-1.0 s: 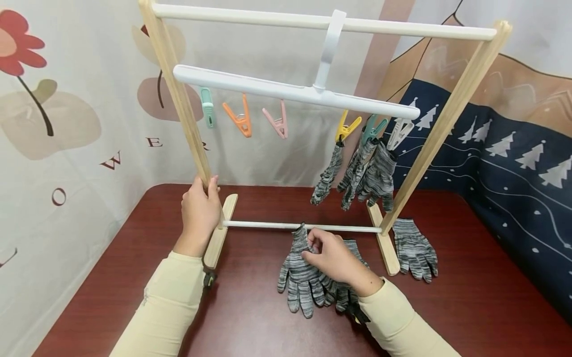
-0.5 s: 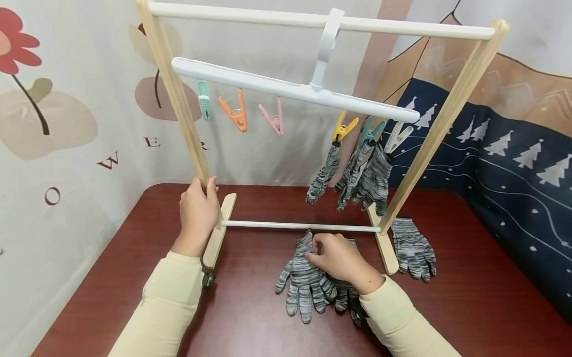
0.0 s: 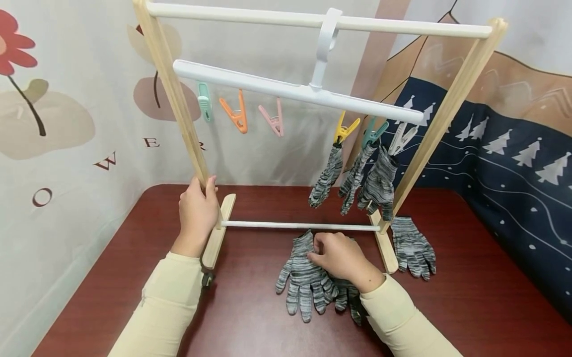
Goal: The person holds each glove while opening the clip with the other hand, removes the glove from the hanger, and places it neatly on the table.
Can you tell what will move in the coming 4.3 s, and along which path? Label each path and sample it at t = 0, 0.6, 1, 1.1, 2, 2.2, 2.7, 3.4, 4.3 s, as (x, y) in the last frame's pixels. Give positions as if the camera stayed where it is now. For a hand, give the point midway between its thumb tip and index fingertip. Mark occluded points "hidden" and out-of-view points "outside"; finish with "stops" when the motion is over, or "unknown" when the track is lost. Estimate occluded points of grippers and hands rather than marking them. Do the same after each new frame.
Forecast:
right hand: (305, 256) (306, 248) (307, 240) (308, 236) (341, 203) (365, 190) (387, 175) (375, 177) (367, 185)

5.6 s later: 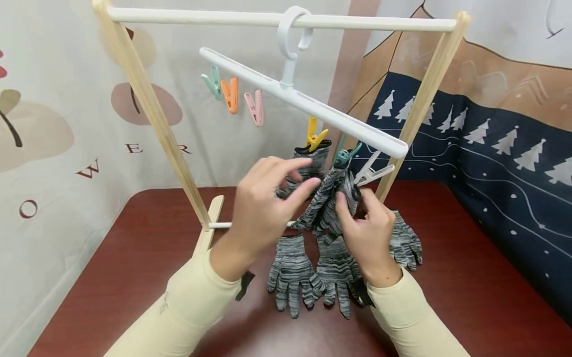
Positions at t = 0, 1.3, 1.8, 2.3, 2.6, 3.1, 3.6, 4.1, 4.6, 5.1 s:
gray striped knit glove: (345, 203) (352, 225) (341, 242) (336, 244) (334, 246) (328, 235) (322, 235) (312, 241) (361, 259) (414, 239)
white clip: (371, 172) (367, 172) (369, 168) (361, 168) (359, 168) (371, 164) stops
left hand: (306, 173) (362, 174) (359, 169) (364, 170) (358, 166) (252, 174) (171, 166) (191, 187) (187, 192) (186, 192)
right hand: (336, 198) (326, 208) (320, 201) (312, 208) (313, 205) (321, 214) (318, 215) (313, 219) (366, 230) (420, 207)

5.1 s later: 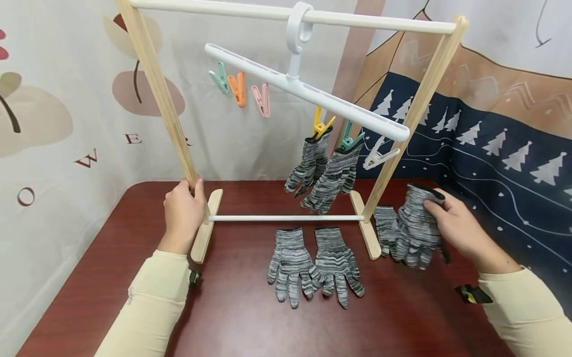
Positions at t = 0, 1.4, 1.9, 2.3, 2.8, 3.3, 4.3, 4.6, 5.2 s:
gray striped knit glove: (416, 226) (438, 235) stops
gray striped knit glove: (333, 179) (333, 179) (333, 179) (333, 179) (333, 179) (331, 193) (320, 200) stops
teal clip: (350, 139) (350, 139) (350, 139) (350, 139) (350, 139) (350, 139) (350, 139) (350, 139) (340, 145)
left hand: (190, 182) (191, 182) (191, 183) (191, 183) (191, 185) (191, 185) (275, 147) (323, 141) (339, 149)
right hand: (416, 202) (429, 213) (413, 202) (370, 193) (350, 160) (333, 169) (323, 181) stops

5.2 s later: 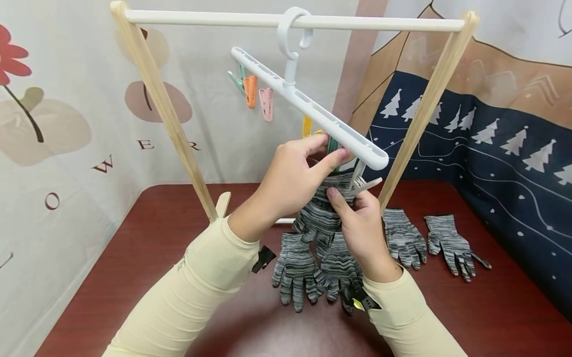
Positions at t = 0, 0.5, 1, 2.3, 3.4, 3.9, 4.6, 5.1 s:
gray striped knit glove: (320, 210) (320, 211) (319, 210) (268, 245) (247, 262) (244, 266) stops
teal clip: (335, 154) (331, 150) (344, 132) stops
left hand: (339, 154) (342, 152) (256, 148) (201, 177) stops
right hand: (323, 182) (314, 193) (314, 193) (269, 235) (252, 236) (317, 189) (315, 133) (310, 145)

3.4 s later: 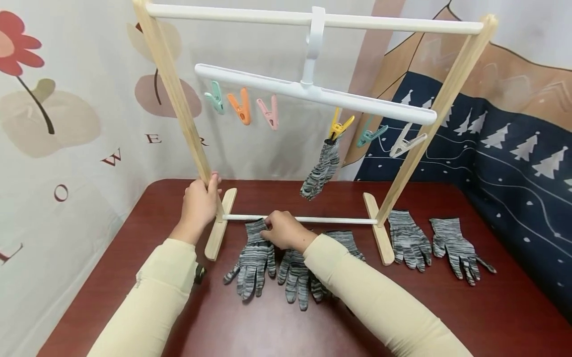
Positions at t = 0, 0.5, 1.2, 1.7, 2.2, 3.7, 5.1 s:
gray striped knit glove: (321, 170) (321, 170) (321, 160) (328, 172) (330, 175) (325, 204) (400, 297)
yellow clip: (340, 124) (340, 124) (340, 124) (340, 124) (340, 124) (317, 128) (327, 123)
left hand: (210, 176) (208, 173) (207, 173) (207, 172) (233, 154) (318, 129) (199, 148)
right hand: (259, 234) (324, 188) (325, 133) (320, 145) (318, 155) (325, 192) (403, 266)

